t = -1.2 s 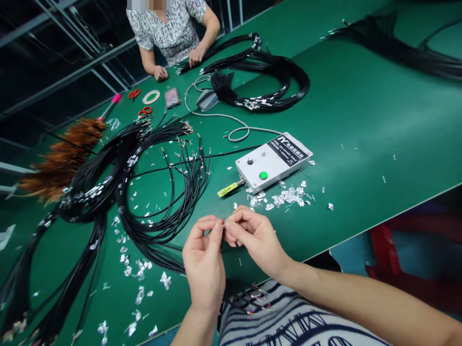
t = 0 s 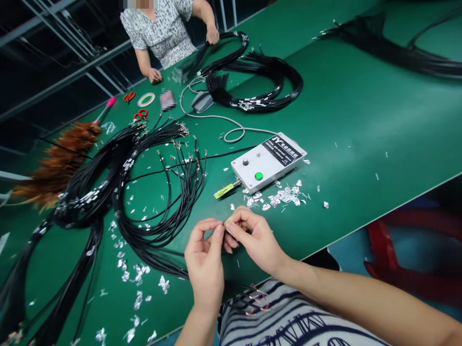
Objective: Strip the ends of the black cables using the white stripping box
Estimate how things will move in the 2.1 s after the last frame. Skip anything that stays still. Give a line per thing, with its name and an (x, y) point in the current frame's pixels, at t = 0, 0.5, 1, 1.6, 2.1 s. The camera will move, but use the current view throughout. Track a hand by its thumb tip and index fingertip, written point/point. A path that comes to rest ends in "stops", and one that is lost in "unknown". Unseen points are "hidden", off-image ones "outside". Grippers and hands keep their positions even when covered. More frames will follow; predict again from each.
black cable: (222, 226) (217, 225) (219, 222) (209, 201) (212, 200)
left hand: (222, 225)/(221, 227) (220, 221)/(218, 227) (217, 221)/(222, 226) (214, 197)/(210, 202) (215, 194)/(213, 199)
right hand: (224, 222)/(232, 235) (225, 223)/(223, 214) (224, 209)/(232, 213) (228, 184)/(232, 190) (229, 183)/(232, 190)

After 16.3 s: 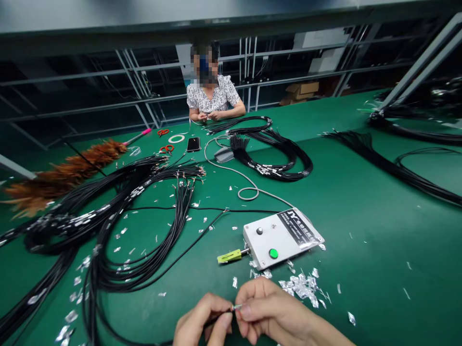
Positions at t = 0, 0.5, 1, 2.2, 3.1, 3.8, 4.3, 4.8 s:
black cable: (155, 344) outside outside outside (215, 264) (190, 253) (176, 271) (176, 271)
right hand: (236, 313)/(237, 318) (230, 313)/(236, 317) (240, 303)/(241, 312) (238, 249)/(239, 258) (287, 257)/(276, 256) (279, 315)/(266, 321) (274, 323)/(262, 327) (264, 329)/(252, 328)

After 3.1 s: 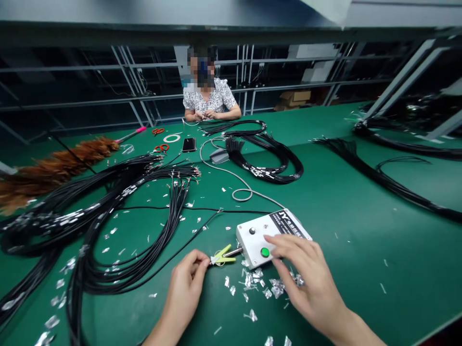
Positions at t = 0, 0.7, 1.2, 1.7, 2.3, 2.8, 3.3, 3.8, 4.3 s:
black cable: (208, 263) (183, 254) (169, 271) stops
black cable: hidden hidden hidden outside (134, 336) (131, 340) (132, 338) (129, 340) outside
left hand: (211, 258)/(209, 267) (183, 253)/(181, 256) (176, 287)/(176, 288) (195, 342)/(198, 343) (227, 302)/(231, 317) (223, 298)/(224, 310) (230, 302)/(229, 297) (218, 286)/(214, 301) (207, 276)/(208, 289)
right hand: (277, 255)/(267, 254) (268, 311)/(256, 317) (264, 319)/(252, 323) (254, 325)/(243, 324) (239, 304)/(232, 290) (222, 296)/(227, 298) (224, 303)/(232, 310) (222, 299)/(222, 294) (222, 268)/(224, 266)

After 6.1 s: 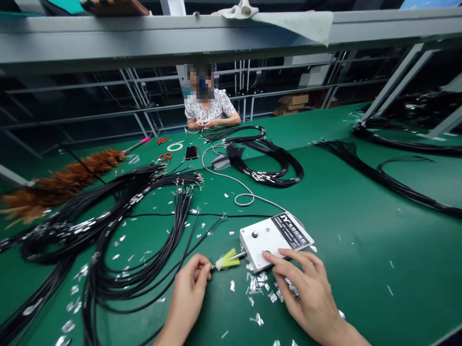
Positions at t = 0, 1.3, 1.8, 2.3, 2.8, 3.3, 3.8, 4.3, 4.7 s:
black cable: hidden hidden (150, 325) (149, 331) (149, 330) (150, 332) stops
right hand: (282, 269)/(268, 267) (255, 336)/(241, 332) (250, 317)/(242, 300) (233, 302)/(237, 310) (231, 298)/(228, 301) (225, 308)/(233, 313) (230, 301)/(234, 314) (225, 302)/(232, 312) (234, 296)/(232, 309)

